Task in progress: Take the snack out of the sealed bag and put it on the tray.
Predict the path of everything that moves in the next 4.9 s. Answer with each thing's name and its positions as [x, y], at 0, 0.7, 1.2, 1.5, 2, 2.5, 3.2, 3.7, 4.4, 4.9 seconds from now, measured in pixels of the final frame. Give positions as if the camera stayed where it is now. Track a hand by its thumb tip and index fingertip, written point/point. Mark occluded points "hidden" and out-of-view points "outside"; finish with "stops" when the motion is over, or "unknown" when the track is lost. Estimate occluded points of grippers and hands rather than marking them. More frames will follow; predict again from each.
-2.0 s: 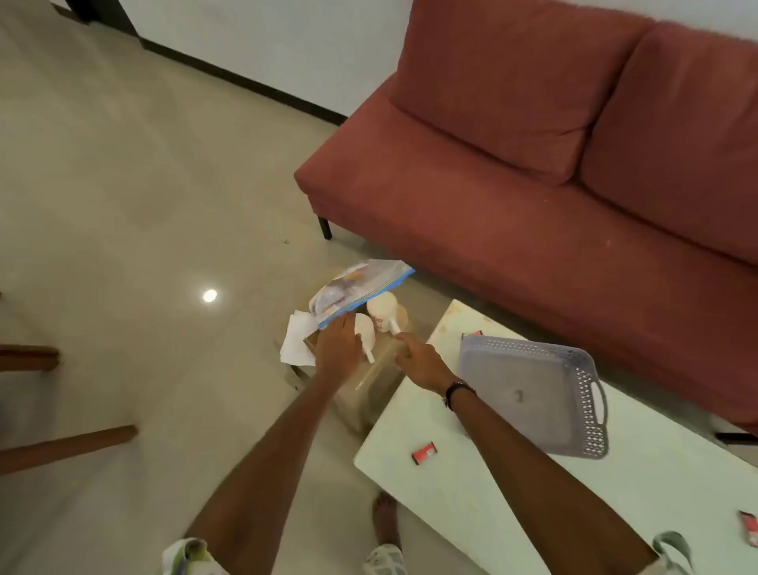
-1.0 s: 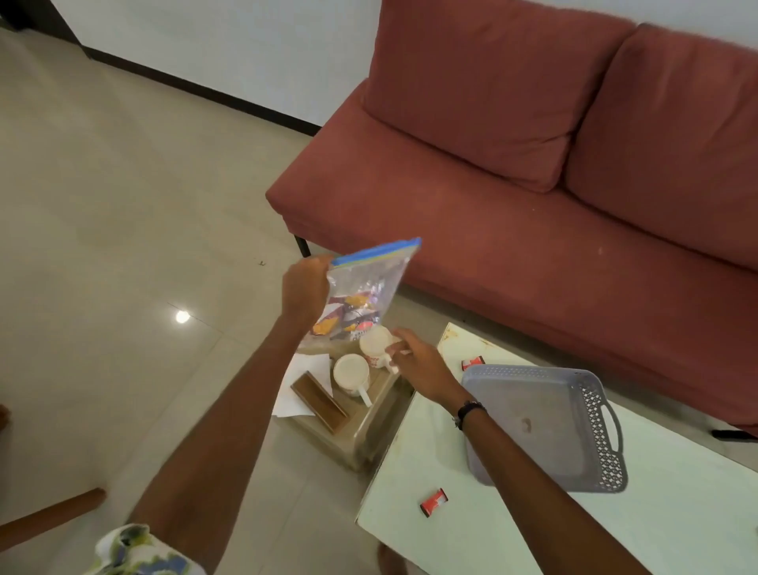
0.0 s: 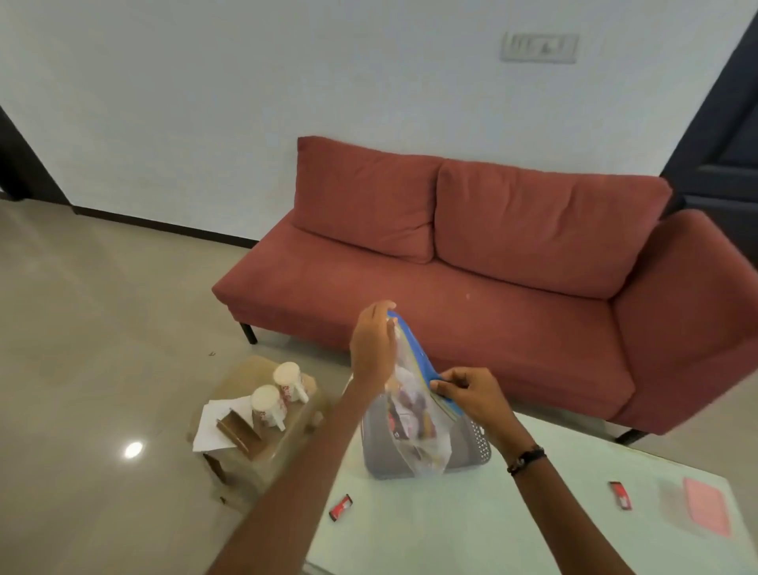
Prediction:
clear zip bag with blue seal: [415, 397] [491, 482] [499, 460] [496, 484] [503, 494] [501, 480] [493, 491] [497, 491] [493, 486] [480, 484]
left hand: [389, 319]/[395, 312] [496, 448]/[501, 458] [498, 443]/[499, 457] [502, 450]/[497, 451] [504, 449]/[505, 468] [490, 436]/[506, 450] [495, 448]/[479, 451] [492, 442]/[484, 449] [464, 419]/[462, 427] [439, 419]/[440, 432]
right hand: [431, 386]/[432, 391] [500, 461]/[494, 465] [506, 485]/[509, 471] [513, 477]/[517, 477] [508, 467]/[509, 473] [515, 451]/[519, 464] [502, 457]/[510, 467] [521, 460]/[523, 456] [537, 458]/[539, 465] [548, 448]/[543, 449]

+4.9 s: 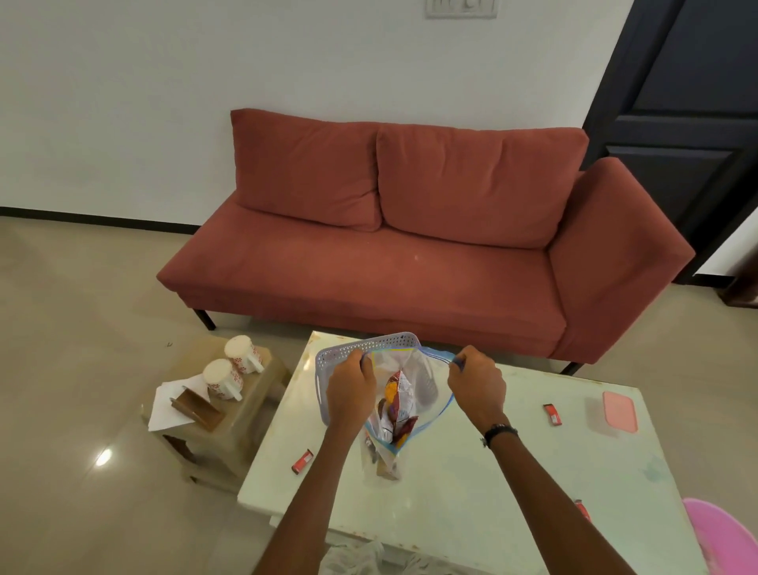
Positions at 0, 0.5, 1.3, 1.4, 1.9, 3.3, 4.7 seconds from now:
clear zip bag with blue seal: [403, 403] [406, 406] [394, 405] [392, 404] [402, 409] [349, 344] [346, 357]
red and yellow bhujia snack packet: [398, 401] [391, 403] [388, 371] [392, 369] [393, 350] [408, 344] [410, 350]
left hand: [362, 352]/[366, 365] [371, 353]/[372, 362] [353, 352]/[359, 359] [353, 351]/[358, 359] [352, 348]/[362, 357] [317, 330]/[325, 344] [317, 338]/[321, 357]
right hand: [461, 366]/[458, 367] [400, 400]/[406, 403] [406, 352]/[404, 346] [411, 346]/[409, 340] [421, 325]/[416, 337] [411, 350]/[419, 347] [405, 356]/[419, 356]

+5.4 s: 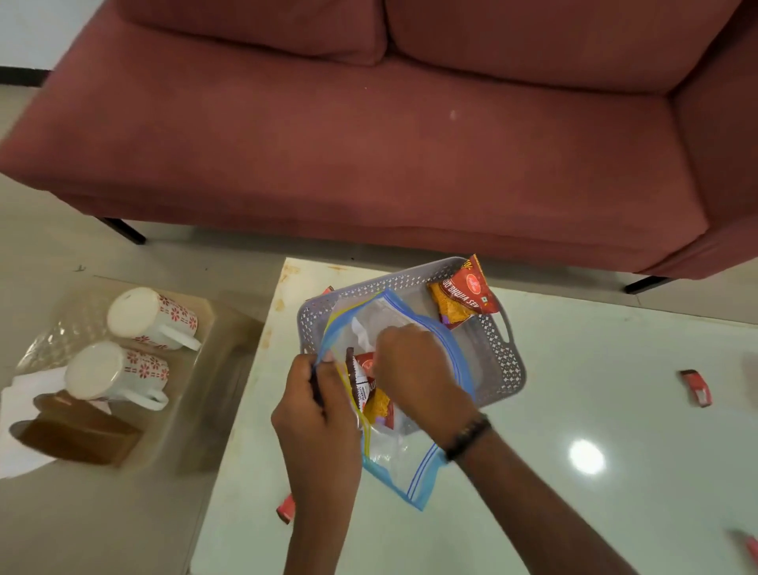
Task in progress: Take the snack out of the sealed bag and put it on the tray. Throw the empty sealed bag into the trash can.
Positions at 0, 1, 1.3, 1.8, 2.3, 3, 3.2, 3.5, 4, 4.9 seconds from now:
clear zip bag with blue seal: [385, 403] [399, 380] [417, 378] [416, 384] [427, 408] [426, 415] [411, 391] [379, 377] [371, 390] [409, 380]
salted peanuts packet: [359, 377] [493, 287] [522, 317] [484, 341] [496, 341] stops
red and yellow bhujia snack packet: [378, 397] [385, 388] [395, 387] [398, 389] [402, 397] [386, 366] [419, 349] [511, 274] [451, 320] [453, 330]
left hand: [322, 354]/[338, 384] [330, 342]/[341, 364] [350, 342]/[353, 354] [348, 350]/[354, 368] [367, 359]/[371, 370] [363, 367]/[368, 370] [346, 344]/[354, 357] [312, 346]/[322, 362] [297, 361]/[310, 388] [296, 367]/[320, 381]
right hand: [377, 354]/[378, 350] [564, 277]/[597, 306] [560, 308]/[572, 318] [516, 331]/[521, 337] [409, 352]/[397, 351] [408, 367]/[405, 358] [445, 339]/[442, 340] [561, 272]/[572, 291] [467, 319]/[467, 322] [415, 506]/[452, 429]

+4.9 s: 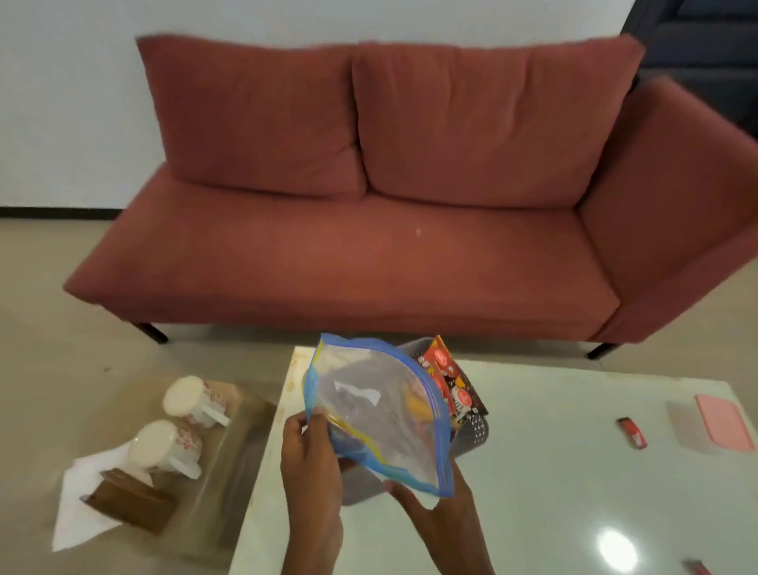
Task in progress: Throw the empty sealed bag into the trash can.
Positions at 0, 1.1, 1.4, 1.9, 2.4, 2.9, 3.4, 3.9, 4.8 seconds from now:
clear zip bag with blue seal: [379, 413] hidden hidden hidden outside outside outside outside outside
left hand: [317, 407]/[330, 414] [650, 379]/[638, 348] outside outside outside outside outside outside outside
right hand: [387, 489]/[409, 445] outside outside unknown

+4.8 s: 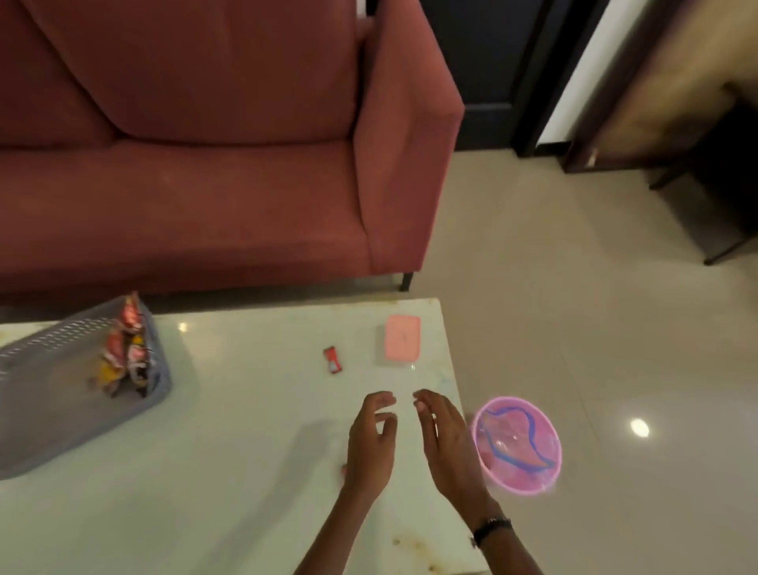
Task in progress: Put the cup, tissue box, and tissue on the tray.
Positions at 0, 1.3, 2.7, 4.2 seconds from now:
white mug with red flowers: outside outside outside [65, 356]
white mug with red flowers: outside outside outside [78, 399]
left hand: [390, 417]/[395, 397] outside outside [33, 381]/[47, 377]
right hand: [421, 407]/[412, 396] outside outside [28, 425]/[32, 414]

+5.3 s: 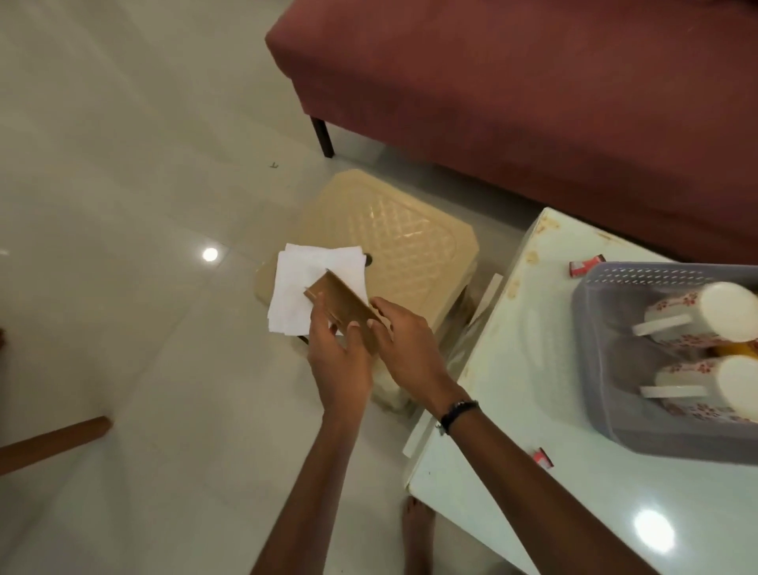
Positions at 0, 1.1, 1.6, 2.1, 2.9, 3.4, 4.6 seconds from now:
brown wooden tissue holder: [343, 308] [666, 341] [626, 356] stops
stack of white tissues: [313, 285] [313, 285] [313, 285] [313, 285] [321, 288] [330, 303] [486, 357]
left hand: [351, 322]/[321, 290] [698, 366]/[686, 312] [642, 370]/[635, 331] [632, 361]/[614, 330] [305, 292]/[270, 273] [301, 286]/[277, 286] [482, 356]/[471, 336]
right hand: [371, 316]/[366, 301] [687, 386]/[692, 358] [653, 394]/[648, 376] [709, 382]/[704, 374] [361, 295]/[370, 295] [367, 302]/[370, 315] [510, 358]/[509, 347]

